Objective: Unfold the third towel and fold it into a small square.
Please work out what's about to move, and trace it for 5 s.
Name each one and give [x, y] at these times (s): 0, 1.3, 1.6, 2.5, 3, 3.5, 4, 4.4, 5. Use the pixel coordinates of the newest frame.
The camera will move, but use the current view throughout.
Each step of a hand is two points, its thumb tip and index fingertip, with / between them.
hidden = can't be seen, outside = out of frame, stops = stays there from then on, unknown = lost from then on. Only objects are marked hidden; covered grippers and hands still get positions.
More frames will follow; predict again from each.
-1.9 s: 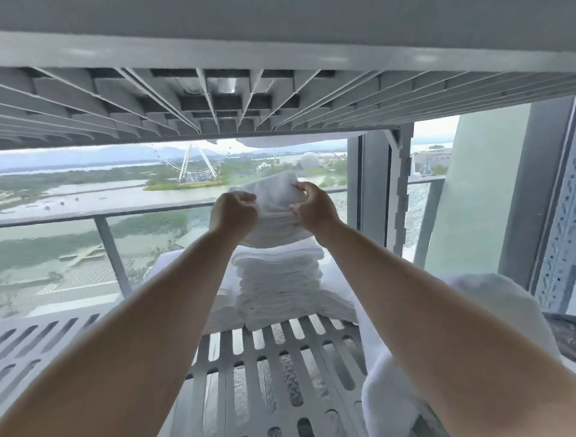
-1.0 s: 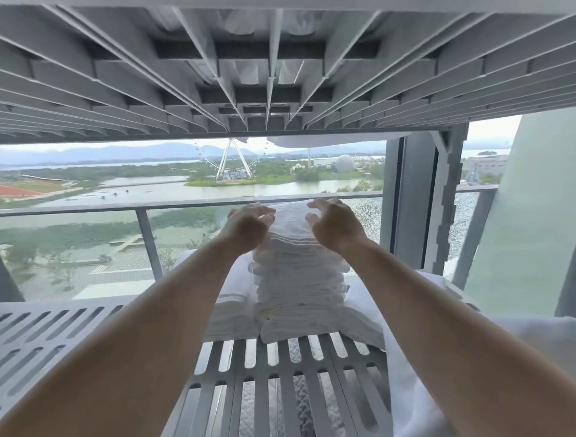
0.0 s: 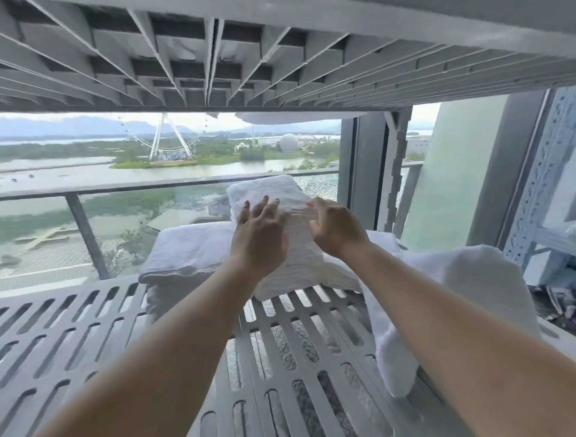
white towel with label: [455, 293] [386, 364] outside outside outside outside outside outside outside
left hand: [281, 230]/[284, 209] [329, 284]/[333, 279] [169, 302]/[186, 313] outside outside outside outside outside outside
right hand: [314, 219]/[309, 203] [353, 225]/[358, 231] [215, 235]/[236, 244] outside outside outside outside outside outside

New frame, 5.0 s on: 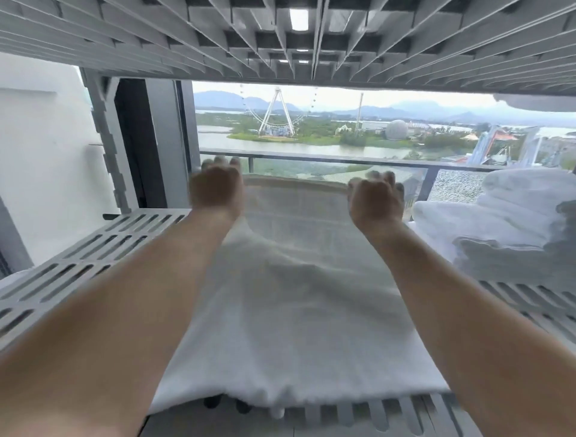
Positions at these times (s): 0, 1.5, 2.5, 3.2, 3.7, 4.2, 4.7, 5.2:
white towel with label: [292, 293] [287, 336] [261, 324] [285, 326] [281, 344] [282, 363] [268, 377] [257, 394]
left hand: [225, 194]/[235, 187] [282, 313]/[270, 279] [224, 252]/[215, 236] [279, 265]/[270, 249] [271, 304]/[277, 286] [269, 348]/[263, 321] [255, 416]/[255, 364] outside/[236, 393]
right hand: [357, 203]/[353, 196] [324, 328]/[370, 305] [303, 296]/[314, 272] [306, 297]/[335, 273] [303, 319]/[331, 290] [310, 383]/[321, 328] outside outside

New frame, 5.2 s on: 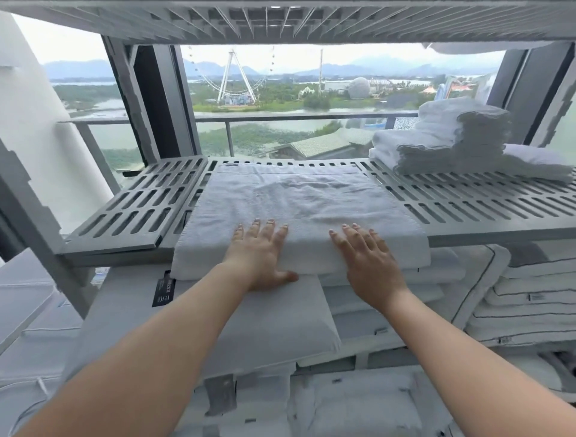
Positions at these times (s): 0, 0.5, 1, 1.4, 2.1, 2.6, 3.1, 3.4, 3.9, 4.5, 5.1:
white towel with label: [297, 214] [291, 210] [291, 200] [298, 190] [298, 192] [301, 197] [301, 196] [302, 196] [295, 198] [294, 196] [292, 210]
left hand: [298, 273]/[284, 221] [298, 277]/[284, 220] [245, 235]/[233, 236] [221, 171]/[234, 177] [245, 187]/[244, 195] [253, 187]/[248, 189] [310, 193]/[296, 188] [318, 202]/[296, 192] [312, 197]/[295, 188] [271, 180]/[254, 174] [262, 166]/[257, 162]
right hand: [357, 265]/[336, 231] [367, 233]/[363, 227] [400, 207]/[396, 201] [399, 186]/[390, 178] [351, 181]/[356, 188] [348, 189]/[361, 194] [327, 194]/[338, 194] [336, 192]/[346, 198] [353, 194]/[354, 192] [354, 189]/[352, 184] [323, 168]/[321, 170]

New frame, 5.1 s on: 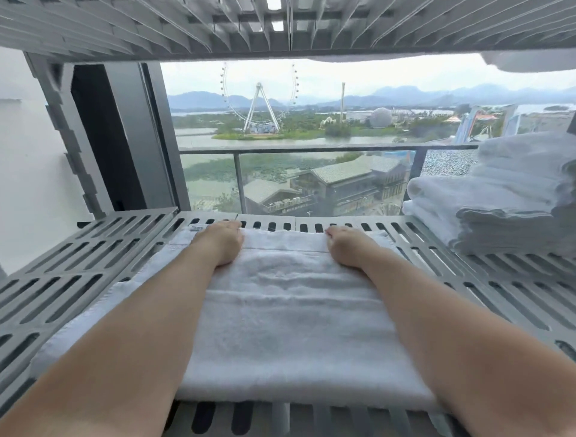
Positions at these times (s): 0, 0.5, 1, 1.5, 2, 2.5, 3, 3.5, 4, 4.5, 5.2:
white towel with label: [284, 302] [287, 296] [278, 295] [284, 290] [281, 306] [283, 329] [271, 337] [267, 331] [275, 321] [269, 321] [269, 323]
left hand: [240, 232]/[237, 224] [227, 227]/[230, 229] [220, 226]/[229, 221] [203, 222]/[202, 225] [187, 259]/[175, 259] [173, 314]/[156, 313] [153, 332]/[140, 339] [213, 267]/[206, 284] [265, 298]/[259, 269] [231, 289]/[204, 267] [396, 322]/[368, 283]
right hand: [334, 237]/[331, 237] [329, 231]/[326, 229] [336, 227]/[325, 217] [361, 230]/[354, 229] [409, 265]/[386, 252] [433, 323]/[401, 299] [448, 346]/[413, 317] [324, 285]/[326, 288] [271, 291]/[279, 269] [305, 298]/[326, 269] [414, 294]/[424, 278]

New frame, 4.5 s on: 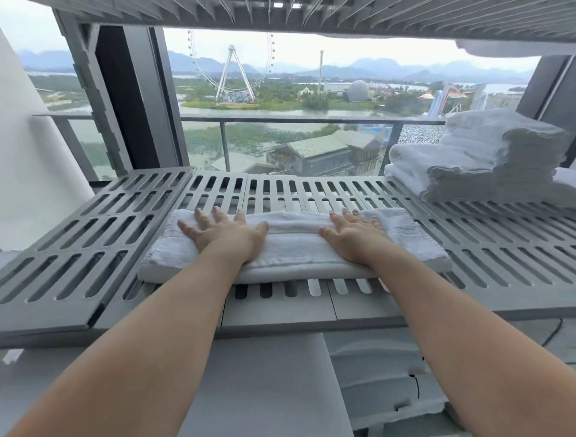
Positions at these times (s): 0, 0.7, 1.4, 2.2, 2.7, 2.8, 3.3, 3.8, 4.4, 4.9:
white towel with label: [292, 245] [295, 244] [304, 247] [315, 246] [297, 239] [287, 238] [254, 241] [217, 249] [225, 254] [230, 253]
left hand: [266, 220]/[238, 208] [385, 237]/[364, 216] [390, 240]/[364, 217] [391, 240]/[361, 217] [326, 240]/[303, 219] [323, 240]/[304, 220] [209, 228]/[201, 223] [144, 189]/[179, 204] [161, 240]/[176, 211] [169, 226]/[181, 199]
right hand: [321, 226]/[332, 210] [396, 225]/[402, 216] [381, 210]/[393, 214] [395, 213]/[392, 218] [376, 171]/[373, 182] [362, 157]/[358, 167] [243, 163]/[254, 176] [188, 199]/[202, 206] [191, 221]/[181, 223] [204, 226]/[205, 210]

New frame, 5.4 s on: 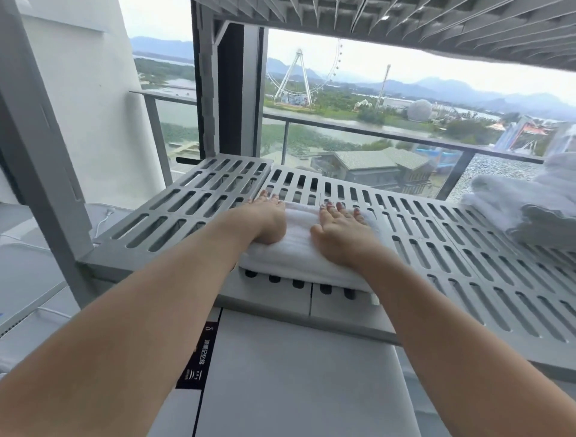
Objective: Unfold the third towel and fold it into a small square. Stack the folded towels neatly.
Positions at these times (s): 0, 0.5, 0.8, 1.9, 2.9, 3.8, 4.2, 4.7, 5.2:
white towel with label: [306, 247] [317, 245] [327, 249] [392, 240] outside outside outside outside outside
left hand: [264, 217]/[279, 197] [311, 207]/[315, 197] [310, 214]/[301, 202] [388, 241]/[368, 203] outside outside outside outside outside
right hand: [316, 224]/[323, 203] [328, 246]/[319, 243] [367, 245]/[351, 237] [422, 246]/[433, 215] outside outside outside outside outside

